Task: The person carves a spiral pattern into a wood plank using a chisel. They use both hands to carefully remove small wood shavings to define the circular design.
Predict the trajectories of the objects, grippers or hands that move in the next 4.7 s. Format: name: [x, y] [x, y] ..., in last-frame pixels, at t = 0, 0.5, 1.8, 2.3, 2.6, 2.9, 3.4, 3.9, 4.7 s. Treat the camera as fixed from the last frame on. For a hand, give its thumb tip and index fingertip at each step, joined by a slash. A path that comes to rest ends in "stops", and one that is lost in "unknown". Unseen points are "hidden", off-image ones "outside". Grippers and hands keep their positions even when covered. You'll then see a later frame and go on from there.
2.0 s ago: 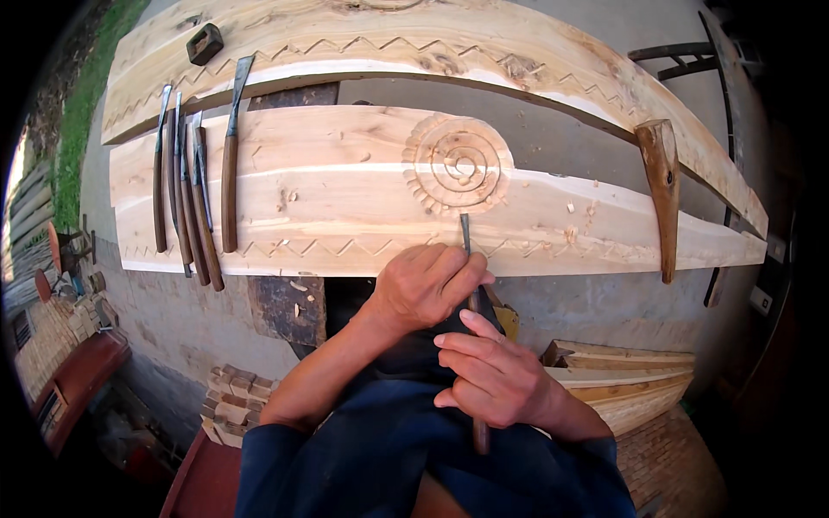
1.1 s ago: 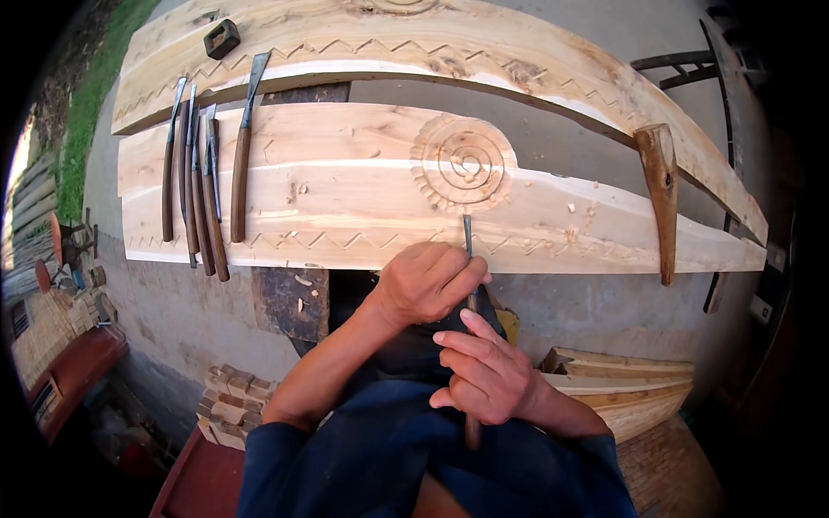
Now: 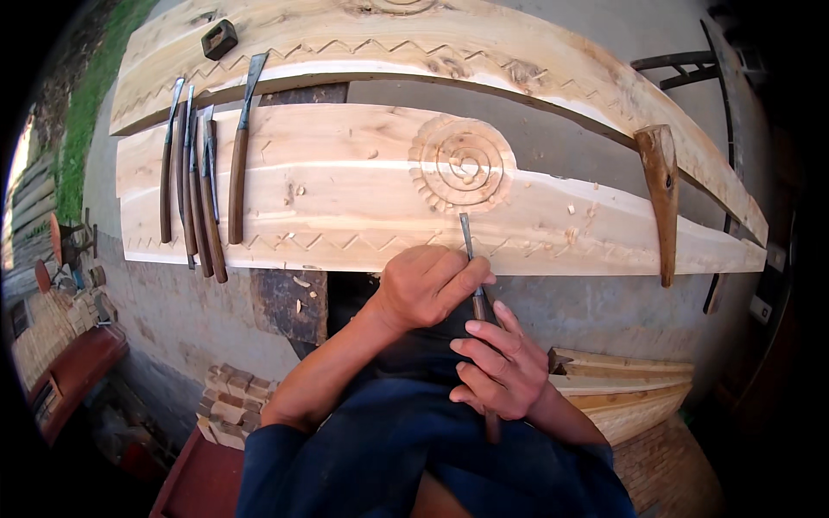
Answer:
narrow chisel with a brown wooden handle: [481, 315] [493, 317] [491, 306] [496, 314] [499, 314] [499, 312] [495, 304] [498, 302] [495, 316]
left hand: [484, 274]/[482, 261] [495, 277]/[492, 266] [501, 265]/[470, 272] [507, 278]/[478, 274] [506, 278]/[480, 274] [501, 270]/[478, 271] [500, 265]/[477, 263] [487, 271]/[494, 256] [479, 274]/[488, 259]
right hand: [442, 399]/[472, 370] [470, 393]/[486, 378] [478, 368]/[484, 365] [483, 383]/[489, 375] [491, 381]/[495, 374] [488, 375]/[494, 370] [486, 371]/[495, 365] [482, 365]/[490, 360] [480, 378]/[488, 374]

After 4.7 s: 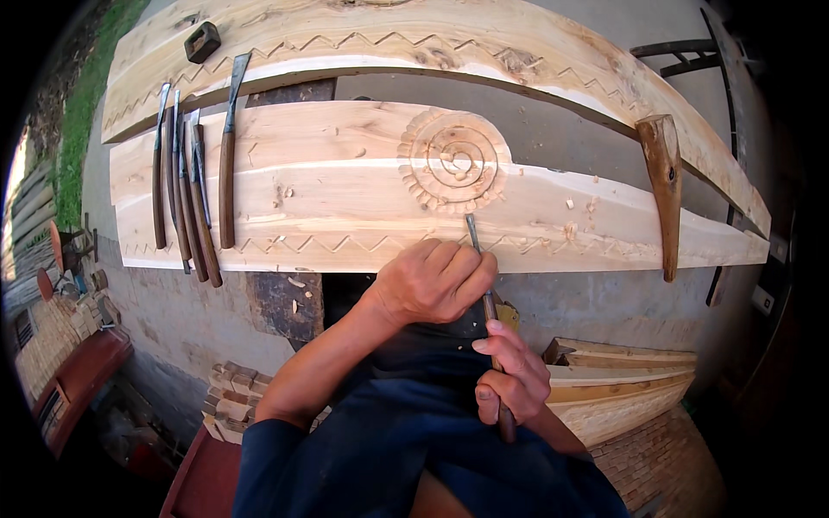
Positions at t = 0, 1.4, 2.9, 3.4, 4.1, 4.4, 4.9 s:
narrow chisel with a brown wooden handle: [491, 315] [481, 306] [514, 313] [512, 310] [511, 299] stops
left hand: [474, 272]/[483, 256] [490, 266]/[464, 268] [515, 277]/[494, 270] [513, 269]/[491, 265] [508, 266]/[488, 266] [492, 259]/[490, 262] [506, 252]/[489, 255]
right hand: [476, 378]/[484, 374] [459, 363]/[468, 357] [500, 380]/[502, 364] [510, 364]/[506, 357] [506, 347]/[511, 348] [508, 342]/[511, 343] [508, 337]/[513, 340]

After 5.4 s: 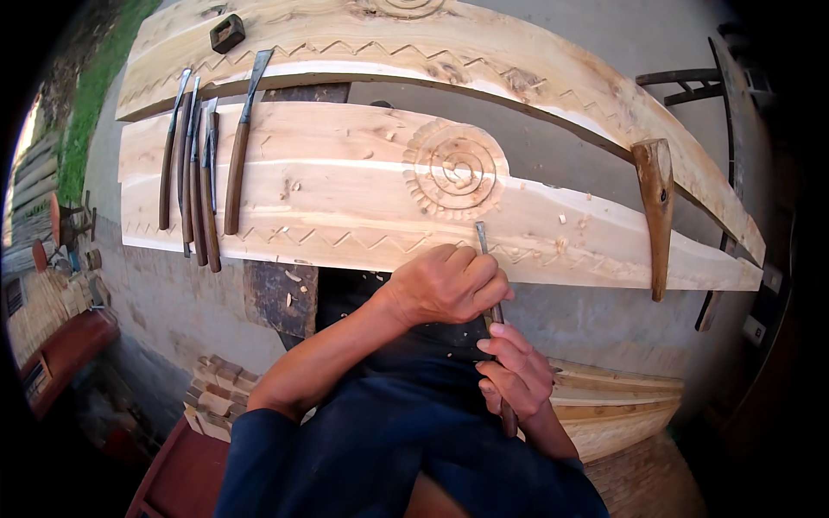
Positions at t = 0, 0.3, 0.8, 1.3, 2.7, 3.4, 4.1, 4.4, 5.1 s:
narrow chisel with a brown wooden handle: [497, 317] [496, 316] [494, 310] [500, 303] [488, 318] [487, 311] [501, 316] [500, 313] [512, 301]
left hand: [507, 285]/[485, 278] [506, 284]/[483, 276] [502, 279]/[477, 278] [499, 264]/[474, 273] [495, 281]/[485, 272] [488, 273]/[481, 264] [504, 283]/[495, 272] [505, 279]/[495, 270] [495, 268]/[498, 254]
right hand: [474, 372]/[483, 365] [478, 370]/[484, 364] [481, 359]/[488, 360] [491, 343]/[499, 349] [467, 369]/[480, 370] [467, 356]/[482, 359] [483, 358]/[490, 357] [489, 355]/[492, 351] [507, 338]/[500, 333]

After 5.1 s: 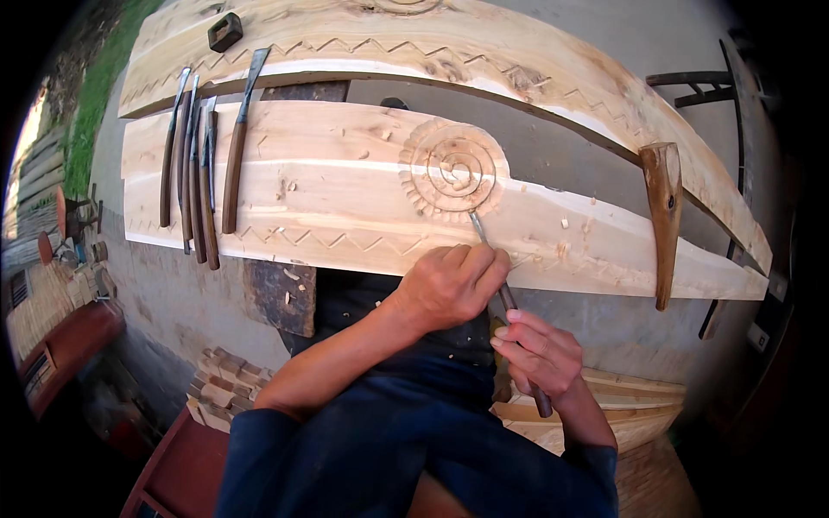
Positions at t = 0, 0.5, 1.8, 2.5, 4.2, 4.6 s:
narrow chisel with a brown wooden handle: [510, 304] [467, 313] [591, 199] [577, 199] [612, 218] [544, 129]
left hand: [494, 270]/[498, 256] [456, 276]/[464, 268] [359, 237]/[367, 206] [407, 236]/[426, 199] [515, 305]/[523, 243] [440, 249]/[426, 229]
right hand: [504, 342]/[497, 337] [467, 370]/[466, 354] [567, 225]/[575, 201] [558, 219]/[561, 192] [571, 239]/[601, 200] [607, 161]/[533, 97]

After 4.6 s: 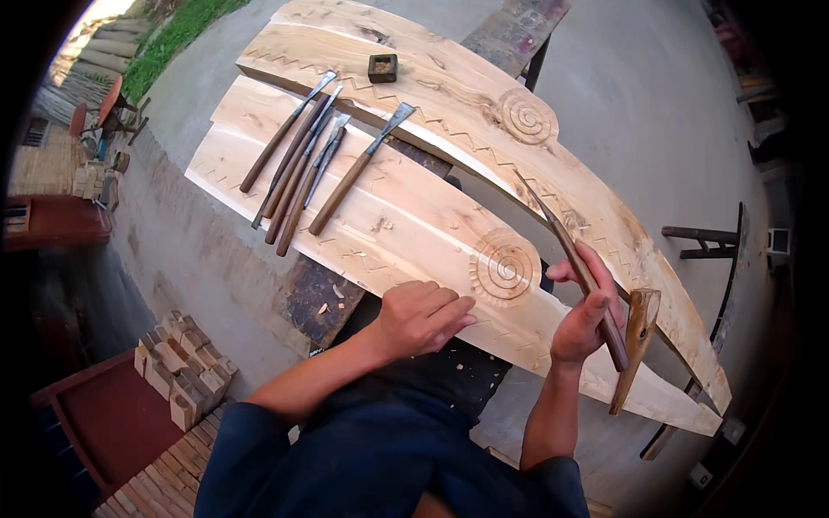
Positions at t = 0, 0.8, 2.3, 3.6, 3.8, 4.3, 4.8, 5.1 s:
narrow chisel with a brown wooden handle: [579, 265] [428, 61] [515, 393] [514, 393] [512, 388] [518, 385] stops
left hand: [471, 319]/[470, 301] [462, 288]/[448, 284] [513, 414]/[513, 384] [513, 416]/[514, 391] [510, 414]/[511, 389] [514, 416]/[515, 386] [517, 417]/[518, 386] [511, 410]/[511, 382]
right hand: [608, 294]/[577, 242] [382, 48]/[403, 66] [516, 438]/[529, 415] [518, 427]/[527, 408] [515, 425]/[524, 406] [555, 492]/[557, 432] [590, 504]/[586, 448] [537, 436]/[549, 409]

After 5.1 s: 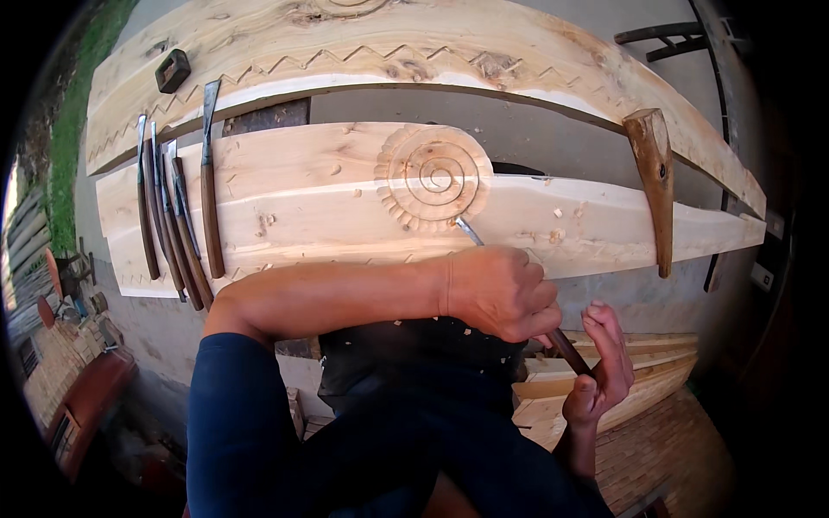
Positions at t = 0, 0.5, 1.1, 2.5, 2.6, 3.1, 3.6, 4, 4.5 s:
narrow chisel with a brown wooden handle: [534, 306] [535, 319] [536, 315] [544, 317] [540, 313] [537, 312] [542, 306] [543, 299] [524, 320]
left hand: [540, 339]/[524, 309] [541, 352]/[529, 318] [547, 351]/[533, 318] [545, 341]/[538, 320] [546, 345]/[537, 320] [549, 344]/[537, 313] [553, 341]/[545, 309] [557, 334]/[547, 306] [531, 333]/[525, 324]
right hand: [578, 372]/[585, 322] [547, 372]/[558, 345] [559, 363]/[564, 333] [566, 360]/[567, 341] [565, 358]/[566, 338] [563, 357]/[567, 334] [569, 350]/[570, 324] [572, 341]/[572, 318] [545, 363]/[552, 342]

